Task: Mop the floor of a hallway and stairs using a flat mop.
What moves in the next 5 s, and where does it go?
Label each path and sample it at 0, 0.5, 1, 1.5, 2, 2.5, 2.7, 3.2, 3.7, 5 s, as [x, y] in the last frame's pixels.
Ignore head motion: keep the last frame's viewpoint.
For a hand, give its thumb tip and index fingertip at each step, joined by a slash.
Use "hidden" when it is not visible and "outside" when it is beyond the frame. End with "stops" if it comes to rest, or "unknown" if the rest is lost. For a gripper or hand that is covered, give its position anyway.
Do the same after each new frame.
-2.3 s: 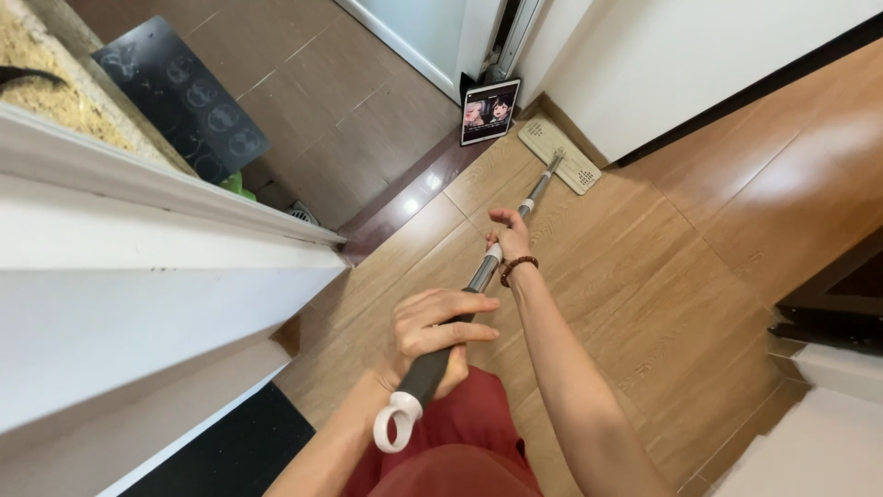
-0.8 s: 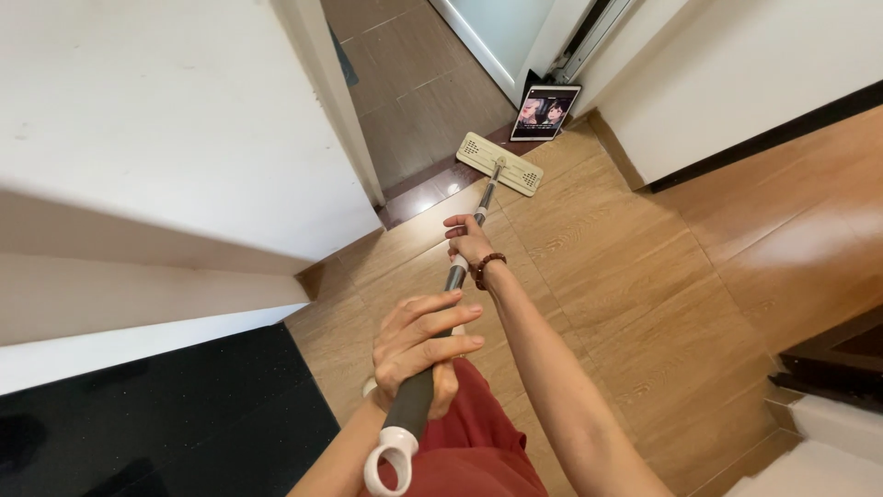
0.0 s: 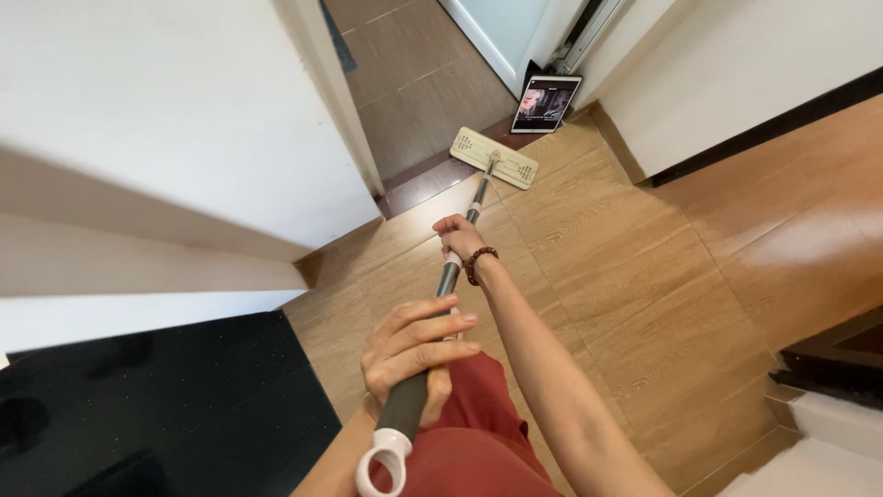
flat mop with metal pole: [454, 260] [393, 307] [411, 271] [364, 316] [361, 339] [413, 325] [411, 339] [481, 297] [524, 261] [556, 300]
left hand: [440, 359]/[469, 347] [352, 464]/[374, 426] [370, 362]/[391, 361] [281, 449]/[293, 424] outside/[277, 472] [371, 440]/[382, 440] [333, 449]/[363, 452] [465, 351]/[479, 361] [508, 306]/[539, 292] [626, 429]/[619, 410]
right hand: [443, 240]/[438, 226] [392, 282]/[386, 267] [413, 247]/[410, 233] [377, 283]/[373, 270] [372, 293]/[374, 276] [417, 283]/[418, 267] [415, 302]/[416, 286] [472, 276]/[479, 260] [517, 254]/[529, 235] [523, 292]/[516, 295]

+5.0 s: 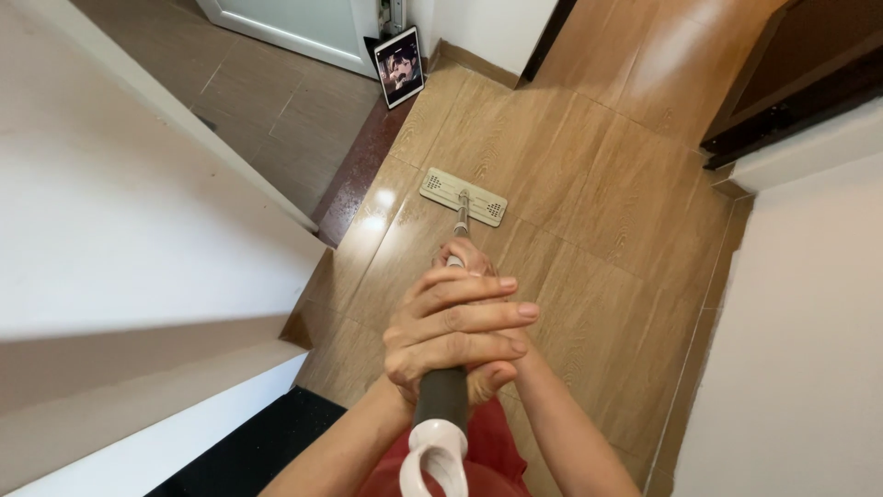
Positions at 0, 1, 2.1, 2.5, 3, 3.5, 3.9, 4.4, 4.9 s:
flat mop with metal pole: [455, 260] [489, 253] [533, 291] [565, 241] [576, 321] [610, 435] [621, 342] [623, 288] [619, 381]
left hand: [523, 364]/[518, 346] [506, 331]/[514, 322] [571, 381]/[561, 389] [584, 311]/[592, 308] [627, 431]/[631, 430] outside [709, 469]/[693, 470] [662, 376]/[659, 364] outside
right hand: [448, 256]/[446, 262] [471, 247]/[473, 247] [515, 275]/[515, 286] [551, 228]/[546, 238] [549, 305]/[550, 305] [573, 421]/[576, 410] [580, 326]/[582, 328] [589, 281]/[589, 277] [578, 355]/[577, 354]

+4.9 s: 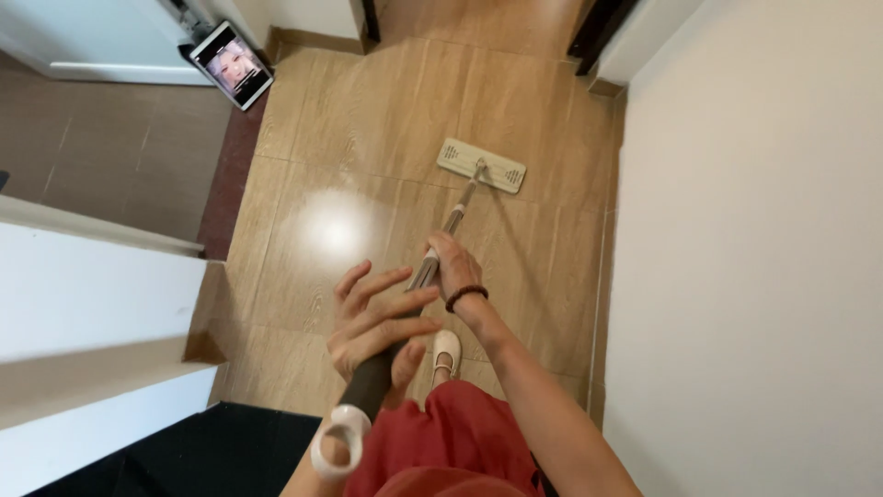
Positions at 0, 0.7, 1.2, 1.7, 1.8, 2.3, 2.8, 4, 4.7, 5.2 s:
flat mop with metal pole: [433, 255] [418, 380] [430, 343] [480, 246] [485, 241] [476, 303] [483, 426] [551, 310] outside [558, 396]
left hand: [427, 335]/[437, 324] outside [458, 480]/[467, 468] [490, 316]/[494, 318] [496, 316]/[498, 313] [503, 435]/[510, 397] outside [612, 427]/[607, 410] outside outside
right hand: [431, 257]/[429, 256] [421, 357]/[424, 360] [432, 331]/[435, 335] [478, 233]/[476, 239] [478, 233]/[477, 239] [448, 293]/[466, 289] [474, 344]/[480, 347] [519, 296]/[534, 293] [493, 453]/[507, 455] [533, 374]/[540, 375]

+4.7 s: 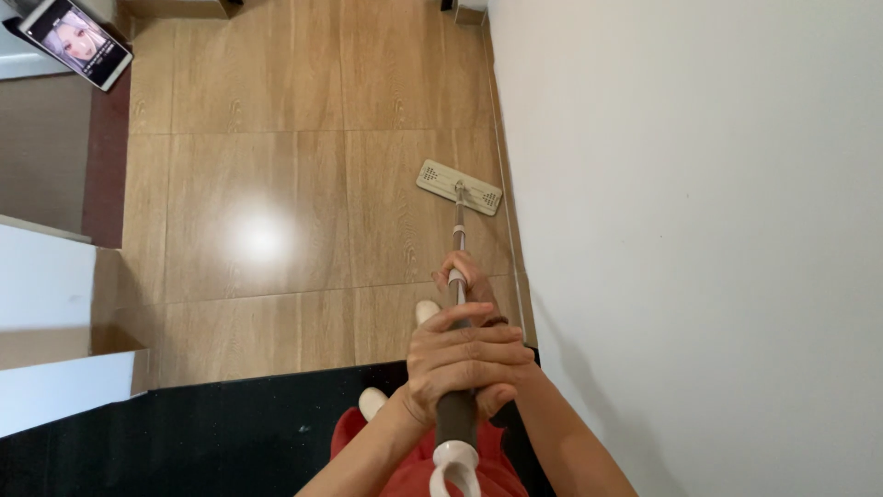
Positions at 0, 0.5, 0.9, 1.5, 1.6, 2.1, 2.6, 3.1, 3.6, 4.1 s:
flat mop with metal pole: [457, 276] [476, 183] [486, 98] [466, 143] [460, 171] [430, 294] [400, 294] [446, 165] [430, 153] [363, 264]
left hand: [518, 381]/[514, 375] [543, 241]/[533, 248] [525, 132]/[526, 139] [480, 155]/[488, 155] [469, 182]/[481, 182] [445, 368]/[451, 365] [419, 381]/[422, 358] [497, 210]/[494, 191] [462, 165]/[472, 160] [350, 315]/[349, 297]
right hand: [439, 273]/[451, 271] [462, 199]/[467, 197] [463, 120]/[474, 116] [445, 160]/[457, 155] [445, 184]/[451, 179] [398, 285]/[416, 282] [388, 293]/[396, 285] [442, 196]/[442, 183] [414, 177]/[425, 162] [374, 257]/[367, 247]

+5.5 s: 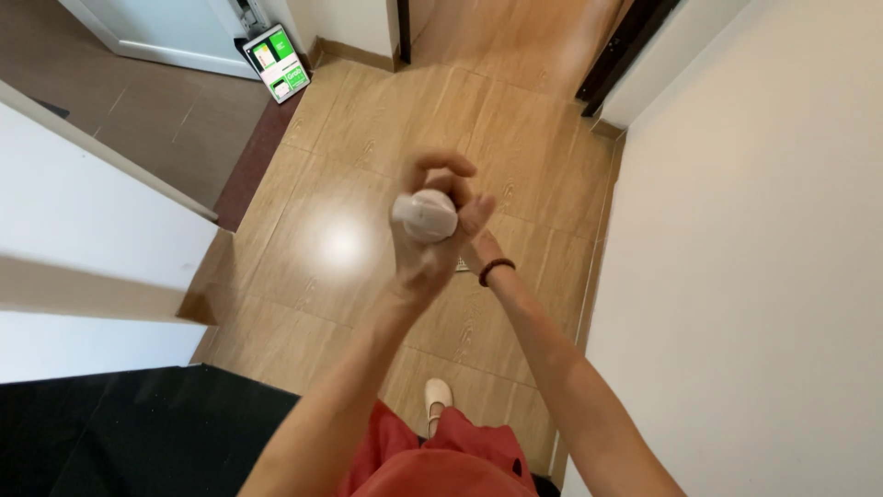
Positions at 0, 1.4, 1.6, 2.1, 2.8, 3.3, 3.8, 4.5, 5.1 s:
flat mop with metal pole: [439, 221] [486, 91] [483, 86] [471, 100] [477, 100] [471, 84] [476, 79] [488, 41] [455, 91]
left hand: [492, 199]/[464, 168] [545, 6]/[534, 9] outside [540, 13]/outside [522, 20]/[528, 18] [512, 30]/[519, 25] outside/[512, 6] outside [487, 5]/[475, 17]
right hand: [440, 218]/[442, 203] [480, 104]/[486, 85] [487, 101]/[491, 107] [471, 114]/[476, 119] [465, 120]/[477, 115] [456, 108]/[474, 96] [475, 110]/[482, 99] [465, 77]/[485, 71] [475, 148]/[475, 144]

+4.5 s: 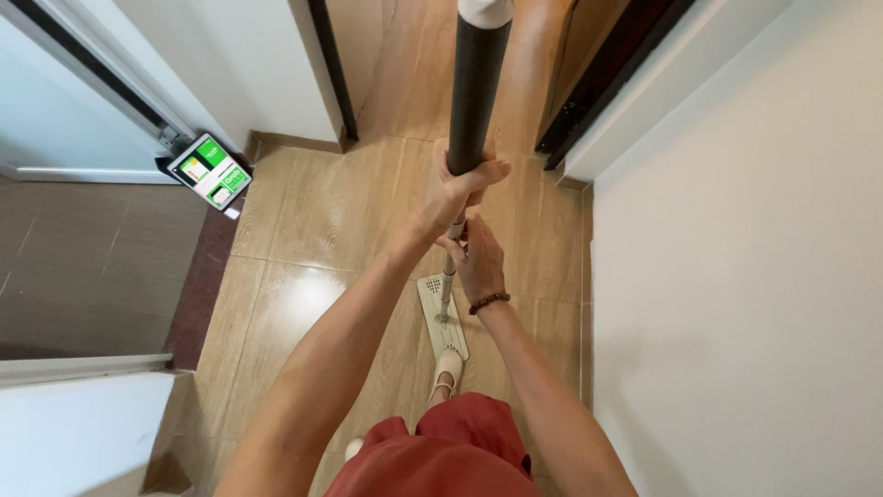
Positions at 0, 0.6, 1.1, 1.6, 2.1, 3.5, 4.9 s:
flat mop with metal pole: [457, 221] [426, 258] [391, 334] outside outside [400, 436] outside
left hand: [502, 170]/[479, 182] [451, 225]/[439, 233] [410, 366]/[391, 346] outside outside outside outside
right hand: [435, 238]/[457, 230] [455, 285]/[454, 277] [415, 307]/[404, 309] [378, 434]/[381, 451] [408, 493]/[400, 485] [402, 387]/[421, 356] [349, 456]/[382, 422]

